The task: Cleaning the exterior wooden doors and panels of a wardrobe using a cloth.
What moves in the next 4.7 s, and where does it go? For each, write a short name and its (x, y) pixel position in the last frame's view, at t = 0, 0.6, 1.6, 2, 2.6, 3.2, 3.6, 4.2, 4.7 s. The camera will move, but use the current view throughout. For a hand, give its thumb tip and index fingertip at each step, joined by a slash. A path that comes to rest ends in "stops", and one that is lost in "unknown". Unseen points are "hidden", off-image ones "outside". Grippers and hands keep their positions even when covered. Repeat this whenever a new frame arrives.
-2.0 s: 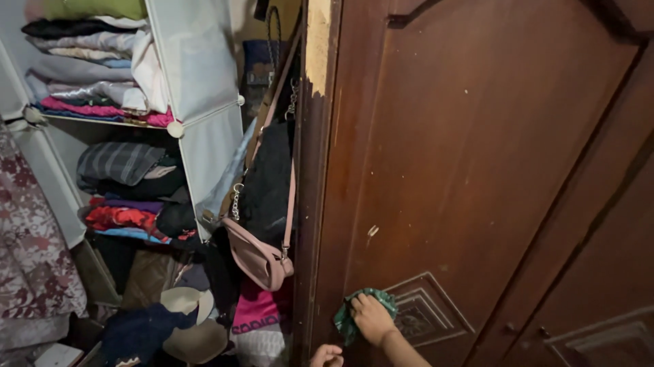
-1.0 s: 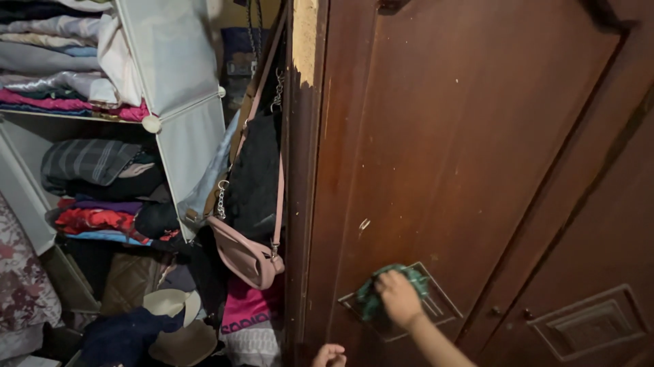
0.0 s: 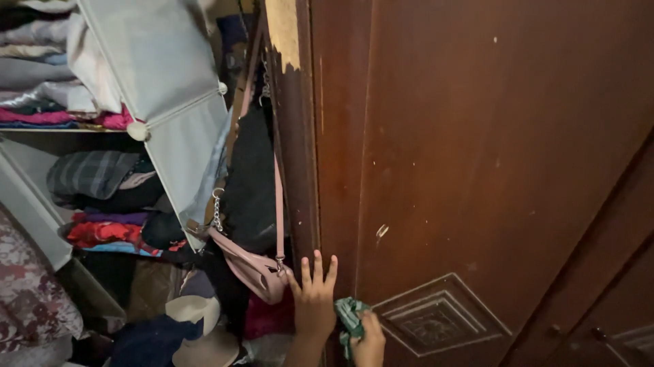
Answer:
green checked cloth: (350, 320) (379, 118) (345, 140) (311, 126) (307, 257) (301, 196) (309, 264) (328, 327) (319, 289)
left hand: (327, 294)/(334, 256) (326, 303)/(335, 258) (306, 289)/(286, 254) (300, 294)/(283, 265) (306, 305)/(290, 279) (310, 305)/(296, 279) (309, 315)/(295, 291) (306, 339)/(294, 314) (298, 338)/(287, 320)
right hand: (360, 324)/(361, 308) (390, 145)/(390, 110) (370, 143)/(367, 112) (331, 130)/(331, 113) (323, 262)/(322, 245) (320, 198)/(315, 183) (325, 266)/(323, 255) (340, 332)/(339, 316) (327, 306)/(330, 280)

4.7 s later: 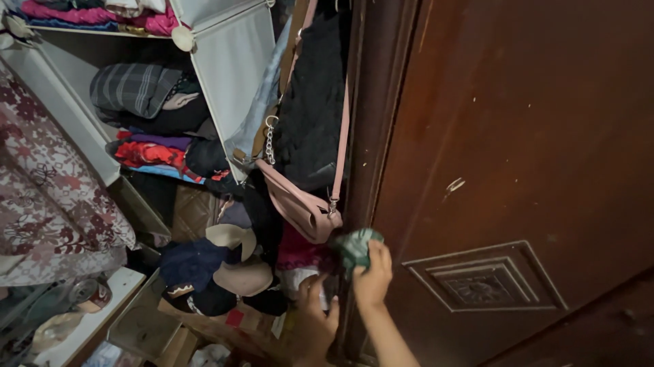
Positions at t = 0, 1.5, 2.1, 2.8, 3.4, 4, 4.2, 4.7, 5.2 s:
green checked cloth: (359, 248) (352, 287) (462, 249) (459, 163) (413, 259) outside outside (565, 304) (584, 144)
left hand: (334, 294)/(323, 274) (348, 288)/(340, 268) (377, 289)/(368, 269) (399, 254)/(394, 237) (400, 269)/(399, 233) (458, 271)/(462, 241) (502, 286)/(513, 258) (499, 298)/(510, 274) (451, 274)/(462, 258)
right hand: (366, 266)/(371, 240) (364, 301)/(366, 291) (464, 273)/(477, 241) (476, 176)/(488, 157) (422, 273)/(425, 256) outside outside (562, 321)/(593, 303) (560, 150)/(558, 169)

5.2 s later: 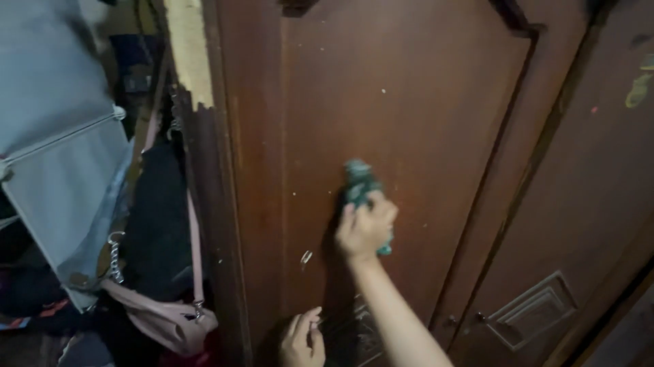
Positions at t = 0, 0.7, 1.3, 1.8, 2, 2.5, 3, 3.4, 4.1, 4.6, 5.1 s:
green checked cloth: (363, 196) (454, 94) outside (309, 239) (323, 272) (271, 24) (289, 234) (307, 358) outside (432, 366) (653, 129)
left hand: (313, 327)/(319, 309) (289, 322)/(295, 305) (301, 255)/(271, 224) (286, 272)/(261, 229) (283, 284)/(270, 238) (284, 300)/(271, 247) (281, 303)/(266, 252) (288, 346)/(264, 297) outside (421, 341)/(420, 337) (508, 291)/(508, 282)
right hand: (349, 204)/(356, 216) (463, 123)/(463, 93) (364, 4)/outside (304, 263)/(290, 245) (316, 290)/(315, 285) (286, 42)/(270, 11) (297, 250)/(283, 233) outside/(302, 356) outside/(417, 363) (439, 358)/(433, 343) outside

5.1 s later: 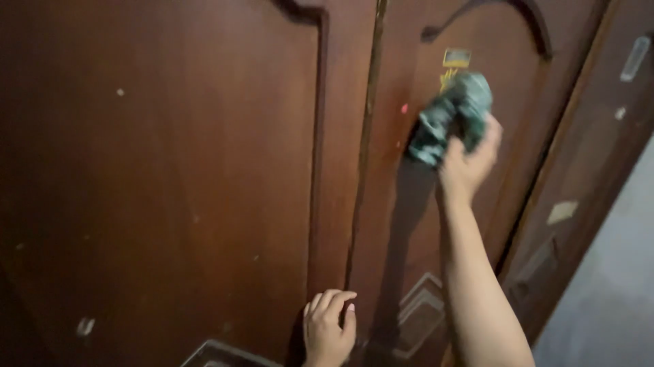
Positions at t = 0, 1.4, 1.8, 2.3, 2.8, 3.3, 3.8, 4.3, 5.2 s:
green checked cloth: (453, 115) (426, 29) outside (434, 18) outside (458, 6) outside (567, 49) (490, 234)
left hand: (350, 306)/(351, 295) (409, 89)/(407, 43) (410, 91)/(418, 40) (409, 86)/(409, 32) (405, 92)/(406, 37) (405, 96)/(405, 44) (403, 95)/(401, 44) (395, 126)/(398, 79) (377, 215)/(374, 188)
right hand: (457, 138)/(475, 110) (426, 61)/(427, 31) (529, 1)/outside (445, 42)/(439, 16) (534, 10)/outside (469, 30)/outside (540, 27)/outside (562, 66)/(574, 43) (487, 244)/(495, 233)

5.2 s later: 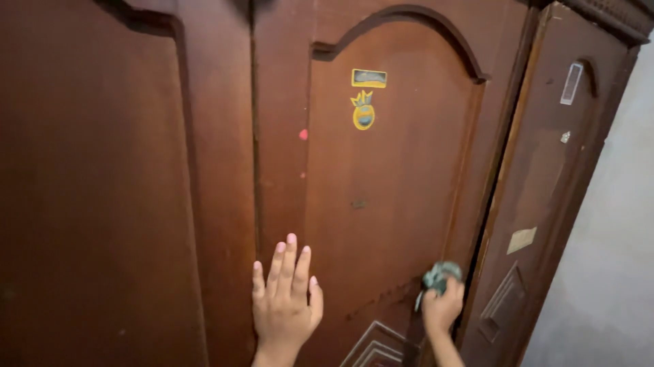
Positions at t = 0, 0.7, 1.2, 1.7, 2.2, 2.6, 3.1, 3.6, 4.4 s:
green checked cloth: (439, 279) (473, 111) (332, 124) (480, 128) (343, 137) (470, 135) (337, 101) (457, 149) (359, 194)
left hand: (311, 278)/(304, 248) (322, 282)/(318, 257) (347, 183)/(315, 141) (353, 174)/(341, 131) (353, 175)/(333, 132) (348, 175)/(329, 130) (356, 171)/(331, 129) (357, 172)/(337, 127) (340, 172)/(321, 129)
right hand: (438, 290)/(444, 278) (474, 117)/(484, 104) (341, 153)/(335, 124) (478, 144)/(484, 126) (345, 152)/(343, 132) (463, 146)/(471, 133) (338, 112)/(342, 110) (452, 149)/(456, 149) (357, 201)/(361, 198)

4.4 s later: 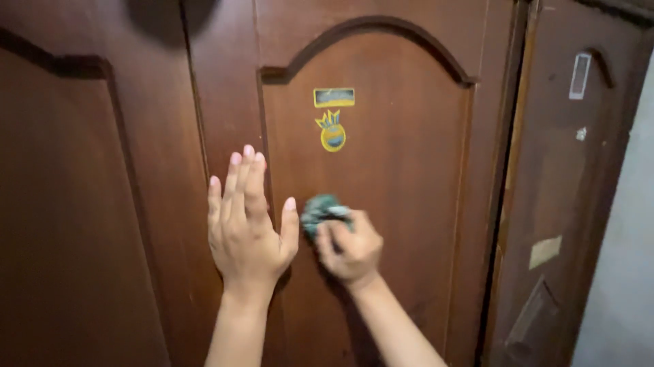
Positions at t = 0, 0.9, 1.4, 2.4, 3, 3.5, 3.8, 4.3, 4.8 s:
green checked cloth: (325, 216) (290, 200) (420, 217) (341, 295) (407, 267) outside (430, 266) (386, 338) (435, 343)
left hand: (289, 199)/(256, 156) (286, 227)/(263, 194) (288, 235)/(270, 199) (276, 305)/(257, 275) (290, 303)/(273, 275) outside/(280, 360) outside/(286, 353) (367, 336)/(367, 306) (365, 339)/(370, 314)
right hand: (322, 224)/(327, 221) (279, 214)/(285, 207) (414, 219)/(418, 219) (336, 299)/(340, 299) (403, 267)/(404, 271) outside (419, 265)/(419, 264) (378, 342)/(383, 335) (428, 331)/(437, 328)

